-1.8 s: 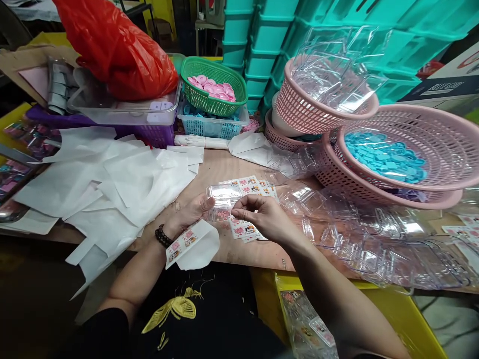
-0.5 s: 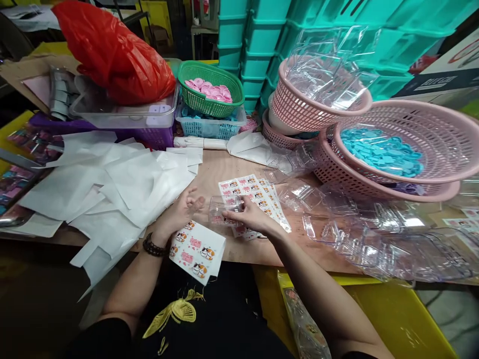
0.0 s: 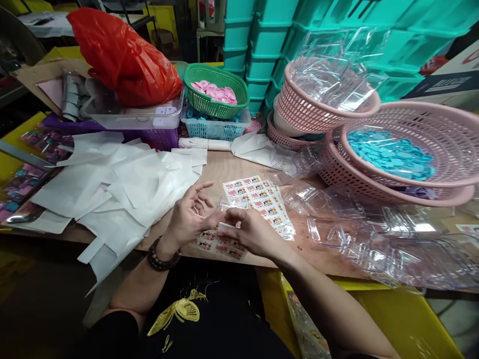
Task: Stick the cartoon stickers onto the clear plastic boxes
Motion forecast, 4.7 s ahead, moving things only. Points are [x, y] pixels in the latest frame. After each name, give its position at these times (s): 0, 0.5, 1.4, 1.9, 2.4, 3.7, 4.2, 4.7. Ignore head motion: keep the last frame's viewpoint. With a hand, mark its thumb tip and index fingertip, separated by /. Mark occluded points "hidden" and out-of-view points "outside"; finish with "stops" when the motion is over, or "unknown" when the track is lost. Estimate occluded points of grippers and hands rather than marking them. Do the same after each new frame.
cartoon sticker sheet with white backing: [221, 244] [227, 244] [238, 235] [239, 234] [240, 235] [237, 244] [258, 254] [276, 272]
clear plastic box: [231, 208] [231, 208] [232, 203] [234, 208] [234, 210] [233, 210] [293, 278] outside
small cartoon sticker: hidden [226, 221] [251, 189] [234, 197] [234, 199] [233, 201] hidden hidden
left hand: [221, 211]/[212, 184] [225, 223]/[226, 225] [222, 235]/[231, 235] [224, 236]/[230, 238] [222, 235]/[229, 238] [227, 237]/[234, 240] [250, 243]/[252, 242] [269, 252]/[264, 248]
right hand: [213, 232]/[220, 229] [229, 221]/[228, 225] [252, 192]/[257, 200] [232, 193]/[243, 201] [233, 195]/[242, 200] [240, 196]/[241, 202] unknown

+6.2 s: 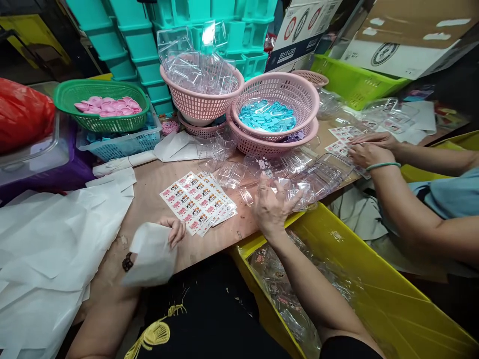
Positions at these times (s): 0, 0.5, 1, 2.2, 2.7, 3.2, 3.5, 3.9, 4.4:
cartoon sticker sheet with white backing: [150, 255] [152, 260] [153, 265] [171, 279] [201, 270] [221, 275] [224, 269] [216, 257] [218, 257]
clear plastic box: [275, 191] [220, 228] [201, 216] [198, 220] hidden hidden hidden hidden hidden
right hand: [258, 193]/[260, 172] [233, 232]/[228, 238] [221, 219]/[222, 219] [200, 231]/[206, 199] unknown

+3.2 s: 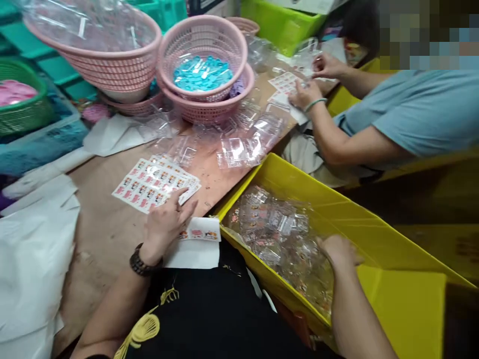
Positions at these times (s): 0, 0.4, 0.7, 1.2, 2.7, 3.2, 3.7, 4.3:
cartoon sticker sheet with white backing: [195, 244] [193, 238] [184, 231] [187, 230] hidden [123, 251] [120, 254] [115, 258]
clear plastic box: [178, 152] [178, 152] [178, 152] [178, 152] [157, 174] [149, 177] [146, 178] [142, 180]
left hand: [192, 201]/[185, 190] [195, 211]/[183, 190] [182, 214]/[181, 200] [182, 206]/[181, 205] unknown
right hand: [306, 222]/[316, 220] [192, 225]/[193, 221] [187, 217]/[188, 212] [184, 203]/[186, 205] [168, 166]/[151, 151] [149, 179]/[157, 172] [137, 192]/[157, 190] [133, 192]/[157, 189]

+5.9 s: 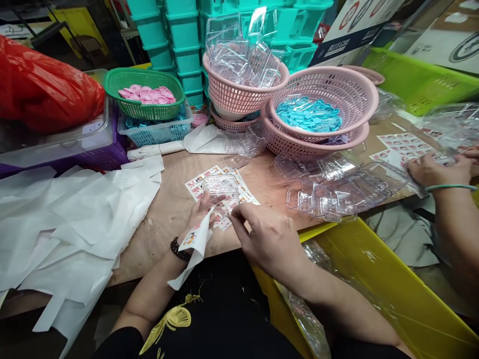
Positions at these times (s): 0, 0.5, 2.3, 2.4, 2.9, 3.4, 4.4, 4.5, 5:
cartoon sticker sheet with white backing: [191, 246] [190, 246] hidden [164, 267] [177, 241] [188, 259] [182, 265] [182, 262] [181, 258]
clear plastic box: [223, 190] [222, 189] [210, 200] [198, 206] [178, 213] [178, 213] [179, 210] [181, 207] [180, 206]
small cartoon sticker: hidden hidden hidden hidden hidden [198, 238] [181, 198] [180, 196] [175, 195]
right hand: [233, 211]/[234, 220] [224, 199]/[234, 203] [208, 208]/[205, 186] [199, 214]/[191, 195] [184, 232]/[190, 222] [199, 235]/[204, 235] [181, 197]/[184, 192] [180, 196]/[184, 193] [174, 193]/[181, 192]

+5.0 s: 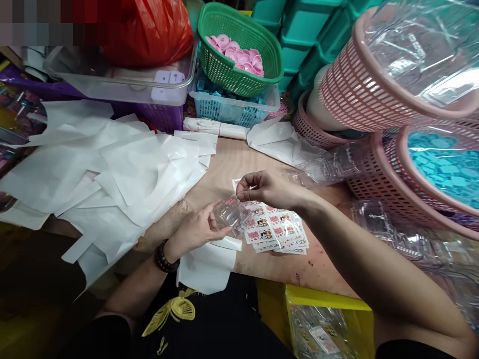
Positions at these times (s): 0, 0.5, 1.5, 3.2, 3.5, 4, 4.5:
cartoon sticker sheet with white backing: [208, 265] [205, 263] [204, 263] [292, 336] [297, 337] [290, 302] [281, 293]
small cartoon sticker: [233, 201] [233, 211] hidden hidden hidden hidden hidden
left hand: [228, 227]/[223, 202] [227, 226]/[226, 203] [229, 225]/[226, 203] [328, 281]/[313, 251] [311, 296]/[306, 251] [293, 269]/[280, 258] [285, 260]/[278, 251]
right hand: [235, 200]/[239, 199] [234, 205]/[237, 205] [231, 210]/[234, 204] unknown

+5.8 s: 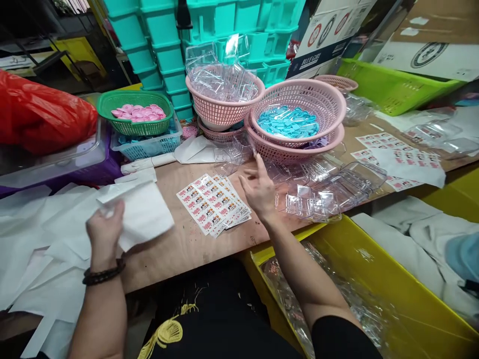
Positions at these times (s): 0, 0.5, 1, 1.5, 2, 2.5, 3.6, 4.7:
cartoon sticker sheet with white backing: [138, 212] [130, 198] stops
clear plastic box: [238, 158] [218, 172] [184, 195] [178, 197] [167, 202] [155, 200] [163, 200] [168, 226]
left hand: [125, 203]/[119, 207] [186, 195]/[181, 188] [179, 183]/[194, 187] [172, 192]/[187, 190] [170, 195]/[179, 192] [167, 194]/[178, 193] [179, 198]/[180, 194] [173, 219]/[175, 217]
right hand: [240, 176]/[249, 156] [221, 166]/[214, 149] [186, 206]/[181, 188] [173, 226]/[163, 209] [178, 197]/[193, 198] [172, 195]/[189, 197] [178, 197]/[193, 199] [302, 270]/[312, 265]

